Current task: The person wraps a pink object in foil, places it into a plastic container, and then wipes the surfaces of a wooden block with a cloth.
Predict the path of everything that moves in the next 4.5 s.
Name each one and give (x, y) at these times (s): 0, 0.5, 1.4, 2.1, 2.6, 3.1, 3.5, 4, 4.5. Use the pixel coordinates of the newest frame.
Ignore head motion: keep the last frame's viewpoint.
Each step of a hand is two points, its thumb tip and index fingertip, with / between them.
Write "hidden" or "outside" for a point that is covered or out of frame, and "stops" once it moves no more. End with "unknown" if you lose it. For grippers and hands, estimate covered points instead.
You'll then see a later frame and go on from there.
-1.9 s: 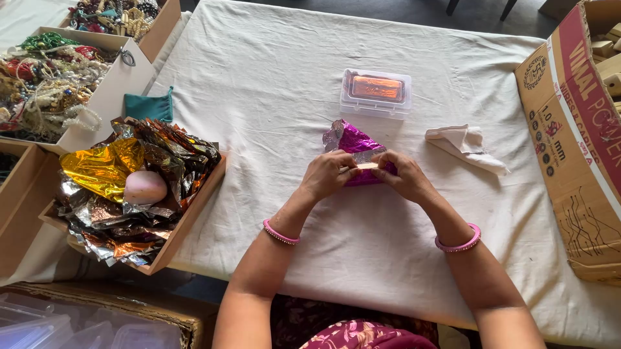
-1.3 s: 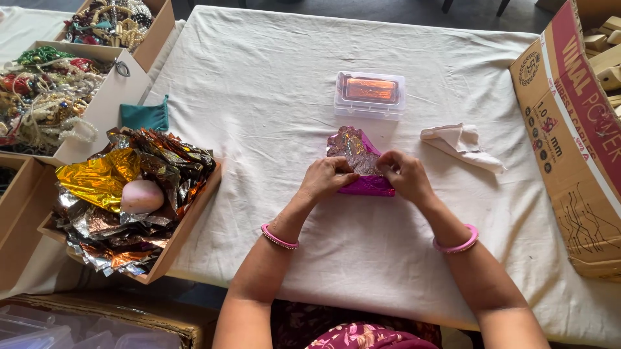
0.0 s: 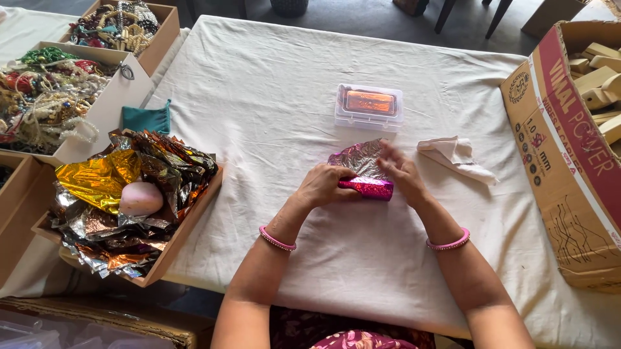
pink foil-wrapped block: (367, 183) (362, 181) (356, 182) (360, 176) (353, 175) (362, 174) (361, 171) (363, 168) (360, 163)
left hand: (358, 193)/(356, 174) (356, 190)/(355, 174) (355, 187)/(348, 167) (348, 187)/(348, 169) (353, 170)/(341, 164) (355, 189)/(357, 163) (355, 177)/(354, 157) (355, 175)/(356, 154) (358, 174)/(356, 152)
right hand: (380, 160)/(380, 142) (362, 165)/(363, 156) (363, 197)/(356, 176) (365, 187)/(361, 170) (363, 172)/(361, 161) (366, 182)/(365, 167) (374, 162)/(371, 168) (364, 180)/(366, 163) (370, 167)/(368, 154)

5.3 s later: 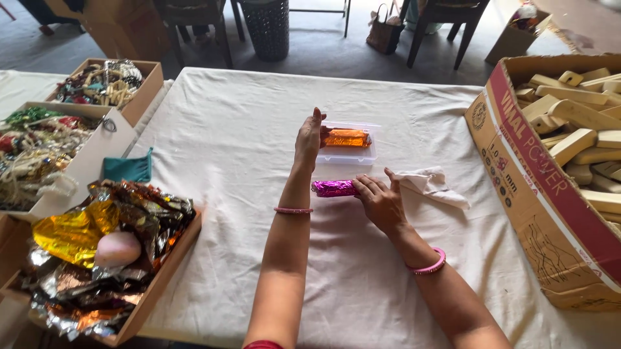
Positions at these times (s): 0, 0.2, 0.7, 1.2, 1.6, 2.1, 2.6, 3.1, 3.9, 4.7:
pink foil-wrapped block: (336, 188) (332, 159) (303, 140) (310, 132) (317, 136) (326, 140) (335, 141) (337, 139) (335, 139) (328, 140)
clear plastic container: (346, 144) (346, 145) (344, 145) (345, 142) (344, 142) (345, 141) (345, 139) (346, 141) (344, 141) (333, 136)
left hand: (315, 110)/(326, 117) (322, 115)/(324, 119) (344, 125)/(333, 120) (333, 156)/(331, 151) (331, 143)/(337, 146) (328, 144)/(334, 147) (330, 147)/(330, 147) (332, 154)/(330, 148) (337, 147)/(333, 147) (337, 169)/(326, 150)
right hand: (356, 191)/(354, 181) (362, 173)/(363, 162) (358, 153)/(352, 147) (360, 155)/(358, 144) (360, 155)/(356, 145) (360, 155)/(353, 151) (362, 154)/(354, 152) (357, 158)/(355, 151) (357, 149)/(352, 148) (352, 167)/(359, 145)

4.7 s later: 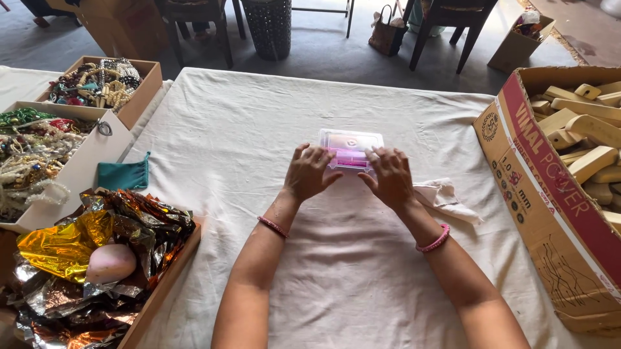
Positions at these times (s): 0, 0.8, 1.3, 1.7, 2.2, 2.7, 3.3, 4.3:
pink foil-wrapped block: (349, 159) (414, 115) (443, 156) stops
clear plastic container: (350, 150) (417, 111) (445, 160) stops
white wiping cloth: (444, 200) (444, 200) (444, 200) (444, 200) (444, 200) (444, 200) (446, 212) (378, 296)
left hand: (343, 174)/(332, 153) (337, 196)/(332, 170) (306, 191)/(295, 170) (247, 198)/(230, 182) (233, 218)/(216, 198) (258, 212)/(237, 195) (342, 179)/(349, 171) (340, 179)/(354, 173)
right hand: (359, 173)/(368, 150) (437, 125)/(436, 124) (384, 99)/(380, 88) (434, 90)/(433, 72) (461, 65)/(460, 44) (456, 114)/(462, 89) (391, 171)/(408, 154) (345, 234)/(342, 209)

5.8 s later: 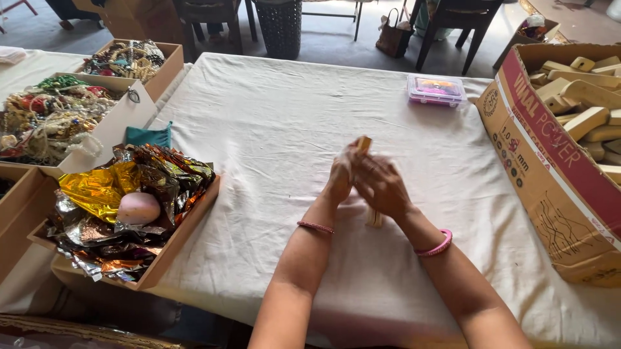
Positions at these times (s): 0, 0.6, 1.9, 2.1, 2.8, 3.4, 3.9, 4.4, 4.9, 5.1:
white wiping cloth: (353, 161) (378, 140) (377, 172) (372, 170) (383, 157) (359, 181) (376, 164) (377, 163) (381, 160) (363, 179)
grooved wooden block: (361, 150) (370, 174) (376, 161) (368, 161) (369, 179) (362, 165) (358, 186) (366, 186) (366, 191) (357, 168)
left hand: (357, 146)/(363, 139) (378, 158)/(381, 167) (369, 159)/(380, 147) (360, 161)/(367, 148) (356, 157)/(378, 154) (326, 150)/(364, 144) (357, 158)/(373, 151) (366, 165)/(377, 154) (378, 170)/(381, 163) (357, 160)/(364, 154)
right hand: (353, 183)/(349, 170) (377, 164)/(377, 142) (373, 170)/(374, 167) (368, 171)/(368, 167) (382, 169)/(384, 152) (357, 200)/(348, 194) (365, 183)/(359, 176) (372, 179)/(366, 173) (381, 175)/(373, 164) (382, 178)/(375, 170)

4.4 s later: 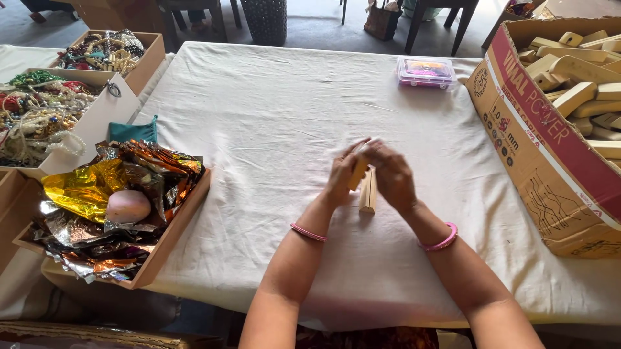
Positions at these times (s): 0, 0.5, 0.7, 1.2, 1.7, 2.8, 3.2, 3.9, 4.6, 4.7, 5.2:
white wiping cloth: (369, 147) (373, 145) (356, 164) (347, 172) (347, 168) (391, 148) (375, 153) (350, 165) (363, 144) (351, 162) (348, 168)
grooved wooden block: (358, 172) (357, 176) (347, 153) (340, 152) (343, 152) (310, 168) stops
pale wooden block: (368, 192) (368, 192) (368, 192) hidden hidden hidden (364, 171) (351, 148) (351, 166) (351, 151) (347, 149)
left hand: (358, 151)/(368, 139) (370, 155)/(373, 148) (349, 147)/(355, 140) (337, 143)/(341, 129) (337, 143)/(349, 135) (371, 187)/(374, 159) (373, 173)/(349, 145) (343, 144)/(351, 135) (335, 141)/(361, 136) (324, 140)/(353, 132) (324, 137)/(349, 128)
right hand: (364, 165)/(358, 159) (373, 160)/(365, 149) (374, 164)/(367, 155) (344, 188)/(338, 188) (352, 184)/(341, 178) (398, 150)/(396, 143) (387, 158)/(384, 151) (361, 172)/(354, 163) (368, 159)/(362, 145) (359, 168)/(349, 160) (351, 177)/(342, 173)

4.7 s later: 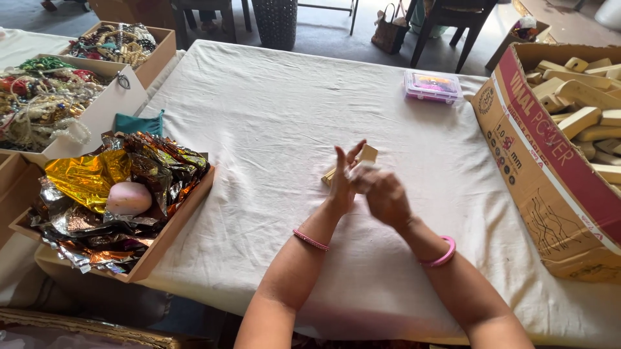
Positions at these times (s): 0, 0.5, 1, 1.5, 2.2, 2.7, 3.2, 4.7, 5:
white wiping cloth: (361, 171) (357, 176) (362, 163) (356, 171) (373, 156) (350, 182) (354, 176) (375, 163) (375, 161)
pale wooden block: (366, 160) (360, 158) (355, 175) (358, 163) (360, 183) (358, 163) (357, 162) (360, 184) (357, 185)
left hand: (335, 147)/(363, 141) (335, 144)/(359, 137) (337, 147)/(364, 148) (335, 146)/(357, 147) (363, 164)/(372, 158) (334, 149)/(356, 143) (334, 148)/(356, 145) (346, 154)/(371, 154) (361, 161)/(369, 153)
right hand: (369, 177)/(359, 169) (360, 185)/(351, 181) (358, 182)/(351, 172) (356, 184)/(352, 171) (375, 169)/(374, 160) (354, 186)/(348, 181) (349, 194)/(343, 190) (376, 172)/(373, 166) (371, 174)/(368, 170)

